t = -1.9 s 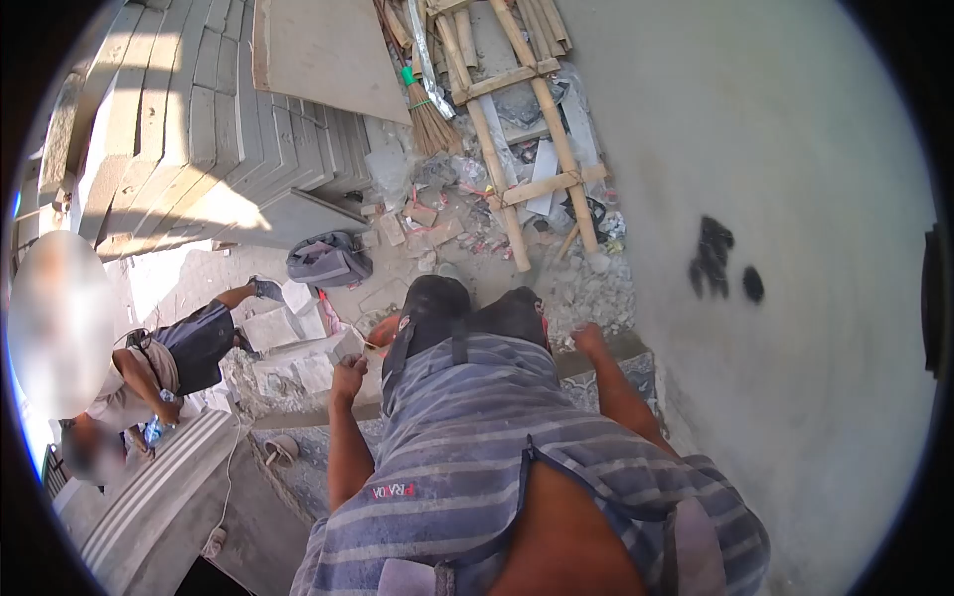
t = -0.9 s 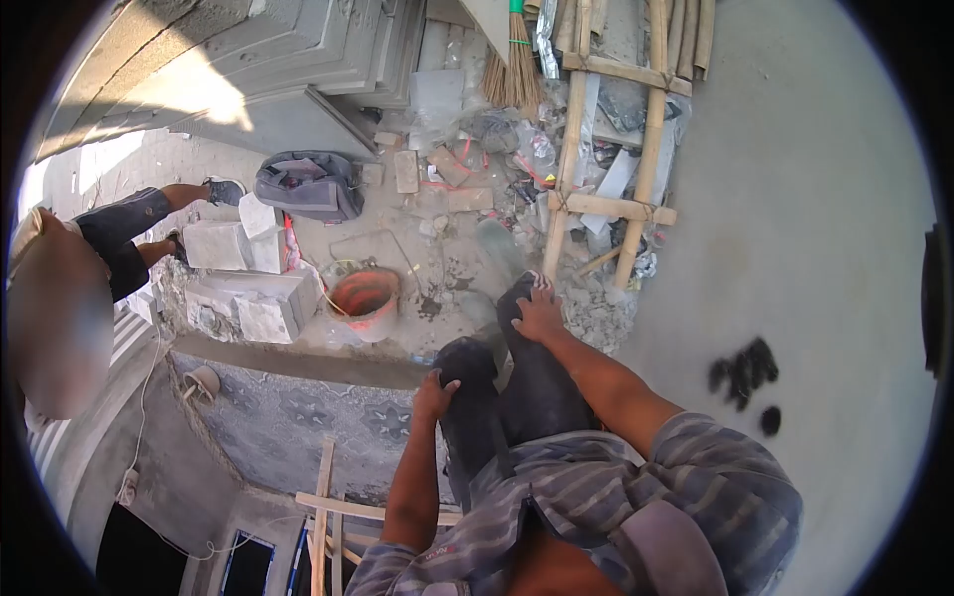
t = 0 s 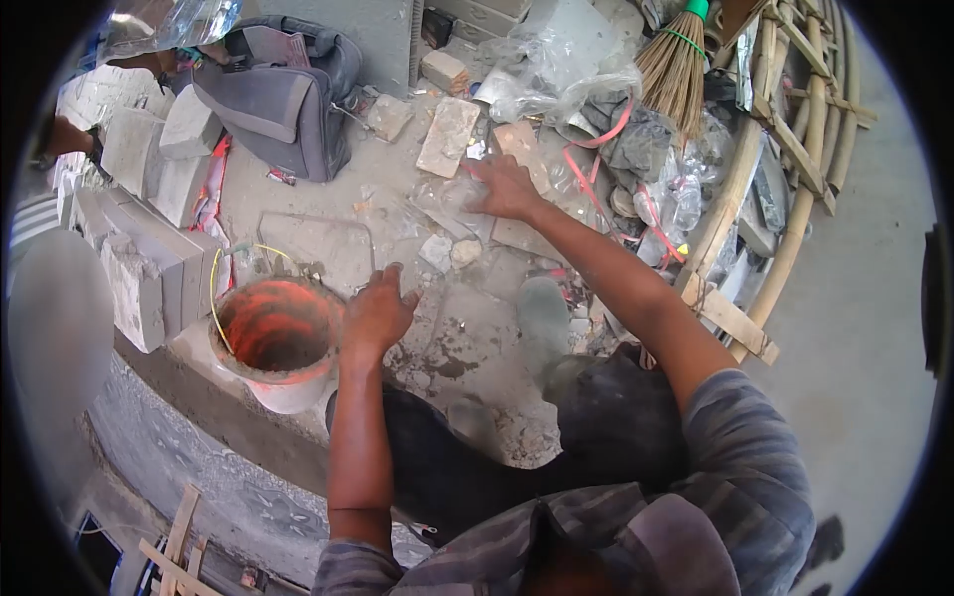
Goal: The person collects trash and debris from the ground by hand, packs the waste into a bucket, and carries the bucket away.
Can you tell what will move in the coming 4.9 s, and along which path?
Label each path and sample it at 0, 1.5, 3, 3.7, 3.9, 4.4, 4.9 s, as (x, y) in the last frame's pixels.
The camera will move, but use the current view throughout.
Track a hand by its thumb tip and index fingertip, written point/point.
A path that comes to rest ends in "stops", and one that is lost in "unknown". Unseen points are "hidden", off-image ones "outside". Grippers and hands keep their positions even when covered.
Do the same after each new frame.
bundle of clear plastic bags and scraps: (559, 82) (479, 188) (520, 192) (477, 186) (467, 184) (494, 195) (521, 189)
left hand: (415, 294)/(394, 269) (482, 217)/(460, 165) (503, 250)/(472, 205) (422, 218)/(403, 204) (441, 227)/(405, 202) (462, 245)/(444, 209) (487, 193)/(506, 191)
right hand: (467, 217)/(467, 157) (484, 199)/(477, 165) (570, 227)/(562, 185) (629, 174)/(647, 138) (636, 186)/(651, 155) (641, 168)/(650, 143) (525, 261)/(534, 206)

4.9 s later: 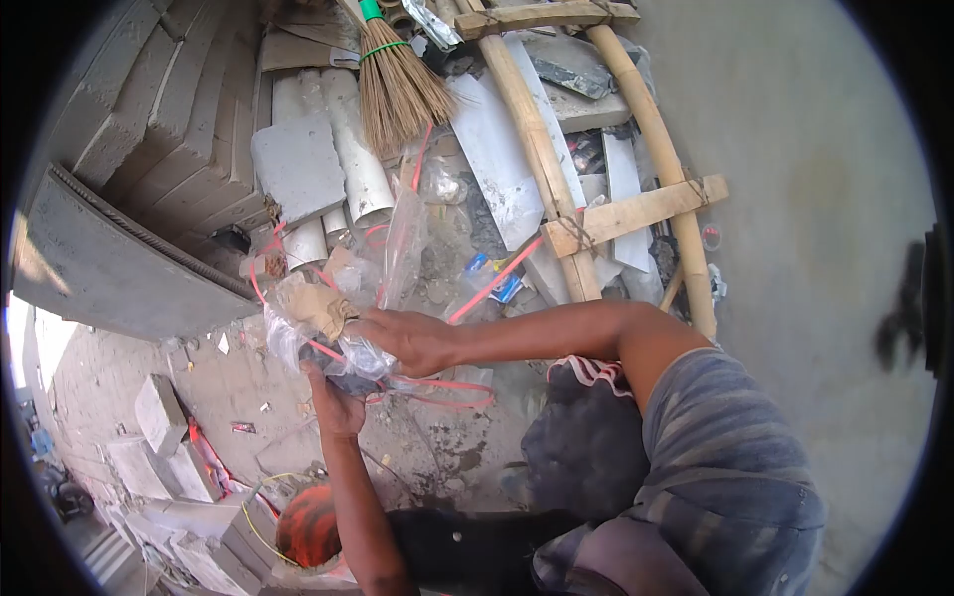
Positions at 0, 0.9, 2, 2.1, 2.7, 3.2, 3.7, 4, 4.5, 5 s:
bundle of clear plastic bags and scraps: (331, 331) (364, 325) (342, 315) (341, 316) (350, 312) (355, 327) (361, 326) (359, 329) stops
white flat panel: (495, 161) (495, 161) (495, 161) (495, 161) (495, 161) (495, 161) (495, 161) (495, 161) (474, 153) (416, 217)
yellow and red packet: hidden (496, 240) (496, 240) (496, 240) (496, 240) (496, 240) (496, 240) (496, 240) (496, 240) (403, 295)
left hand: (310, 360)/(336, 334) (400, 342)/(349, 349) (349, 342)/(330, 341) (352, 343)/(333, 341) (355, 335)/(331, 326) (375, 330)/(376, 327) (380, 325)/(355, 326) (385, 331)/(352, 332) (384, 333)/(342, 333) (376, 339)/(347, 337)
right hand: (393, 369)/(351, 333) (427, 239)/(442, 203) (426, 169)/(430, 163) (432, 149)/(435, 146) (425, 180)/(429, 180) (382, 324)/(380, 315) (406, 320)/(390, 316) (466, 194)/(465, 183) (486, 220)/(467, 210) (405, 194)/(395, 176)

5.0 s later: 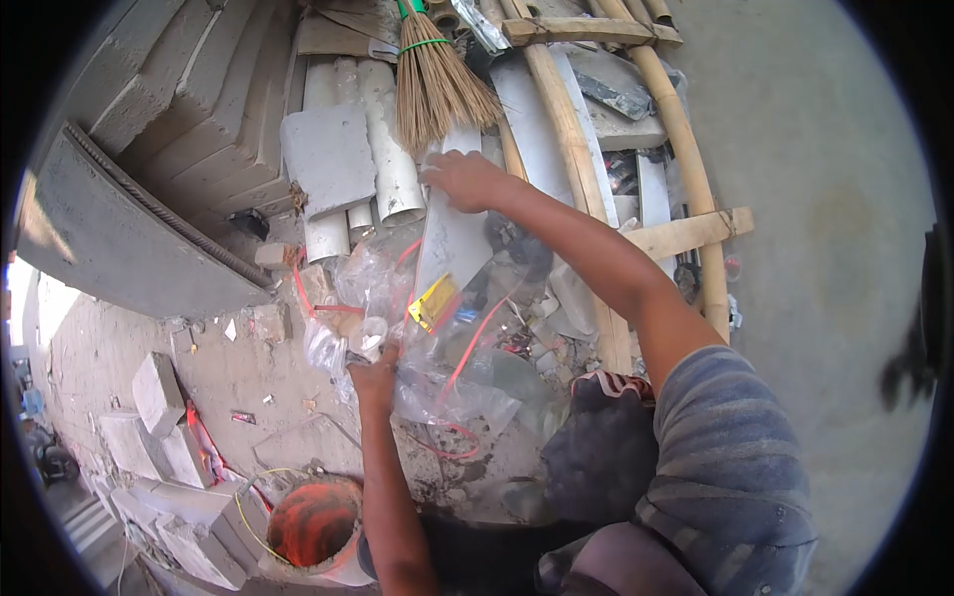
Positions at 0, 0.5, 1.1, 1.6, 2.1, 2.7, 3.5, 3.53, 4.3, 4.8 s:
bundle of clear plastic bags and scraps: (370, 331) (362, 345) (317, 448) (328, 443) (331, 441) (327, 439) (334, 444) (331, 445) (330, 445) (338, 441)
white flat panel: (455, 223) (454, 210) (353, 208) (336, 210) stops
black plastic bag: hidden hidden (257, 342) (257, 342) (257, 342) (257, 342) (257, 342) (257, 342) (309, 377) (340, 358)
yellow and red packet: (434, 302) (421, 300) (271, 324) (268, 315) (268, 315) (268, 315) (268, 315) (268, 315) hidden hidden
left hand: (394, 343)/(363, 337) (389, 350)/(372, 340) (310, 447)/(294, 435) (324, 446)/(314, 439) (325, 443)/(315, 436) (325, 445)/(325, 448) (332, 448)/(331, 454) (333, 447)/(331, 453) (328, 442)/(328, 449) (339, 430)/(312, 442)
right hand: (439, 197)/(431, 178) (467, 182)/(477, 191) (384, 171)/(391, 180) (477, 227)/(481, 216) (517, 259)/(517, 249) (366, 309)/(361, 274) (299, 387)/(286, 388) (287, 377)/(271, 378) (343, 384)/(343, 386) (399, 350)/(370, 356)

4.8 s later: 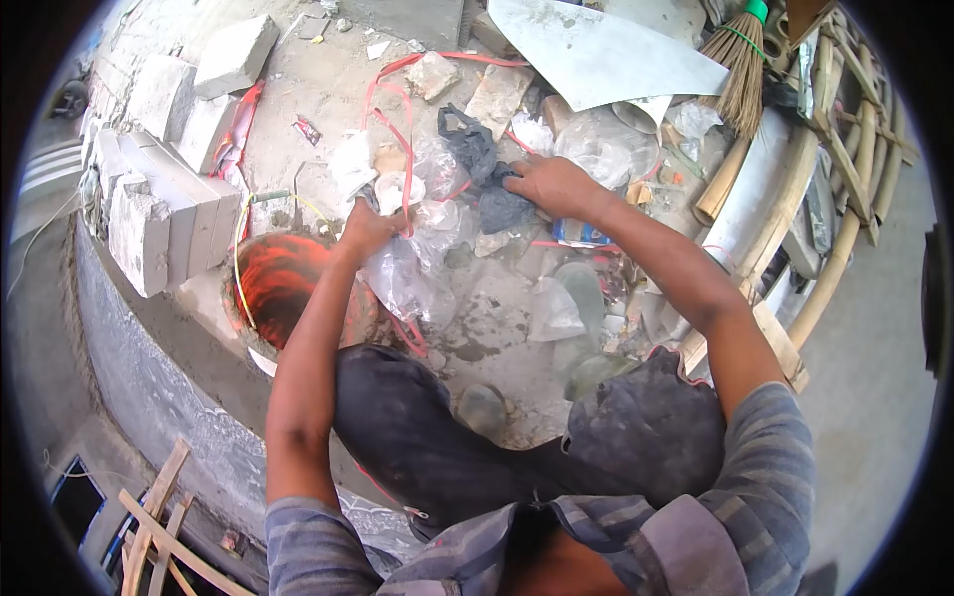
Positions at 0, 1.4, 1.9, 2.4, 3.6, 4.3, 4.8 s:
orange bucket: (283, 291) (283, 291) (296, 312) (301, 219) (298, 193) (270, 202) (263, 196)
bundle of clear plastic bags and scraps: (400, 223) (453, 220) (452, 199) (284, 29) (279, 164) stops
black plastic bag: (477, 156) (454, 134) (482, 113) outside (207, 210) stops
blue cigarette pack: (578, 232) (578, 232) hidden hidden (552, 223) (359, 178) (360, 276)
dusty rectangular brick: (498, 98) (498, 98) (498, 98) (498, 98) (498, 98) (498, 98) (505, 80)
long flat brick: hidden hidden hidden hidden (555, 196) (328, 153) (272, 213)
left hand: (415, 216)/(363, 205) (451, 226)/(442, 235) (257, 192)/(254, 207) (204, 183)/(231, 176) (156, 217)/(166, 221) (170, 234)/(180, 231) (171, 233)/(165, 221)
right hand: (539, 201)/(509, 181) (456, 252)/(454, 188) (484, 222)/(485, 156) (304, 93)/(326, 18) (575, 230)/(576, 184) (378, 214)/(392, 119) (481, 127)/(463, 123)

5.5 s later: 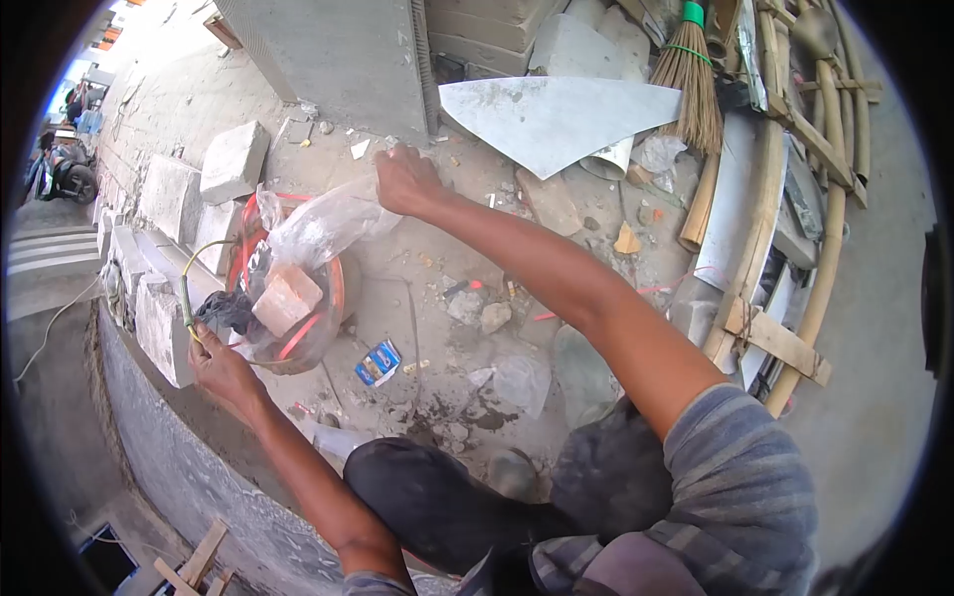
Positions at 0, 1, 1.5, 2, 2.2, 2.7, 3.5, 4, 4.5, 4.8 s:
blue cigarette pack: (379, 362) (379, 362) (379, 362) (379, 362) (379, 362) (379, 362) (379, 362) (384, 384) (287, 372) (251, 329)
reddish broken brick: (550, 201) (550, 201) (531, 213) (438, 366) (424, 374) (311, 468) (320, 474) stops
small pale stone: (495, 316) (495, 316) (495, 316) (495, 316) (495, 316) (495, 316) (481, 295) (302, 325) hidden hidden
small clear plastic pouch: (520, 384) (520, 384) (520, 384) (520, 384) (520, 384) (520, 384) (520, 384) (520, 384) (499, 368) (329, 244)
left hand: (198, 326)/(196, 325) (204, 313)/(203, 312) (218, 338)/(182, 353) (442, 383)/(393, 299) (425, 409)/(382, 323) (329, 473)/(300, 481) (421, 380)/(407, 355) (399, 375)/(383, 349) (345, 355)/(351, 322) (263, 293)/(250, 275)
right hand: (378, 186)/(384, 159) (481, 226)/(504, 191) (533, 222)/(548, 185) (456, 372)/(427, 328) (455, 379)/(420, 335) (493, 289)/(461, 264) (488, 307)/(471, 288) (316, 333)/(283, 320) (510, 368)/(507, 363) (344, 236)/(338, 229)

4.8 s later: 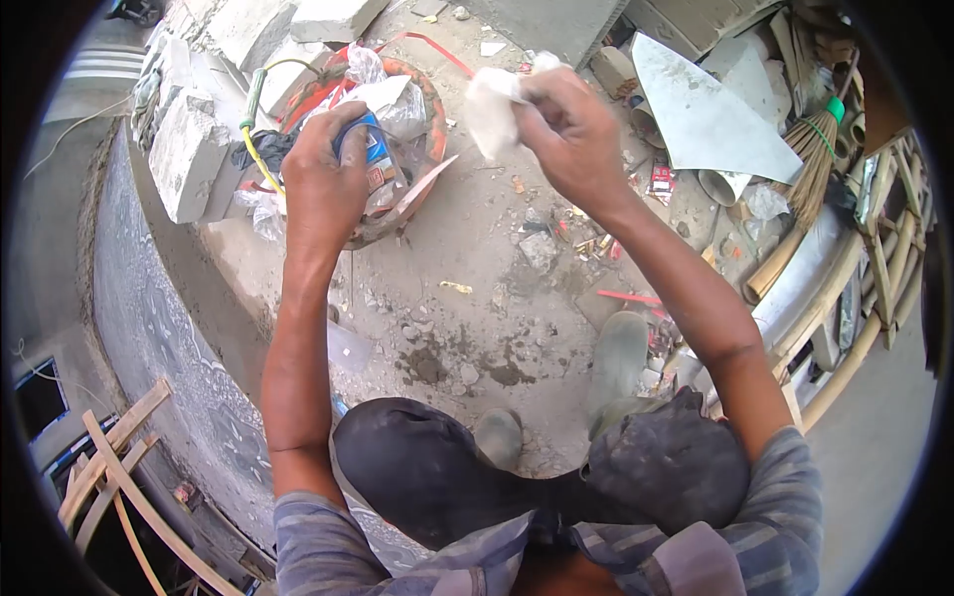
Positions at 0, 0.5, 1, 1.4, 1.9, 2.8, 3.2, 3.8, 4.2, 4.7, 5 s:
small clear plastic pouch: (495, 107) (414, 100) hidden hidden hidden hidden hidden hidden hidden hidden hidden
bunch of wrappers and cardboard scraps: hidden hidden (669, 345) (669, 345) (647, 335) (697, 244) (486, 25) (337, 68) (362, 96) stops
crumpled whitish plastic bag: (766, 203) (766, 203) (766, 203) (766, 203) (766, 203) (766, 203) (766, 203) (766, 203) (766, 203) (774, 210) (786, 253)
left hand: (359, 130)/(353, 102) (393, 132)/(385, 105) (413, 137)/(386, 132) (431, 140)/(389, 134) (385, 151)/(415, 122) (417, 153)/(399, 138) (407, 140)/(389, 146) (422, 144)/(395, 117) (407, 140)/(385, 134) stops
right hand: (520, 108)/(514, 98) (450, 146)/(443, 138) (674, 314)/(673, 303) (679, 351)/(680, 314) (659, 364)/(653, 333) (710, 269)/(713, 257) (478, 62)/(482, 50) (334, 116)/(332, 96) (744, 220)/(743, 214) (783, 221)/(783, 218) (770, 300)/(768, 286)

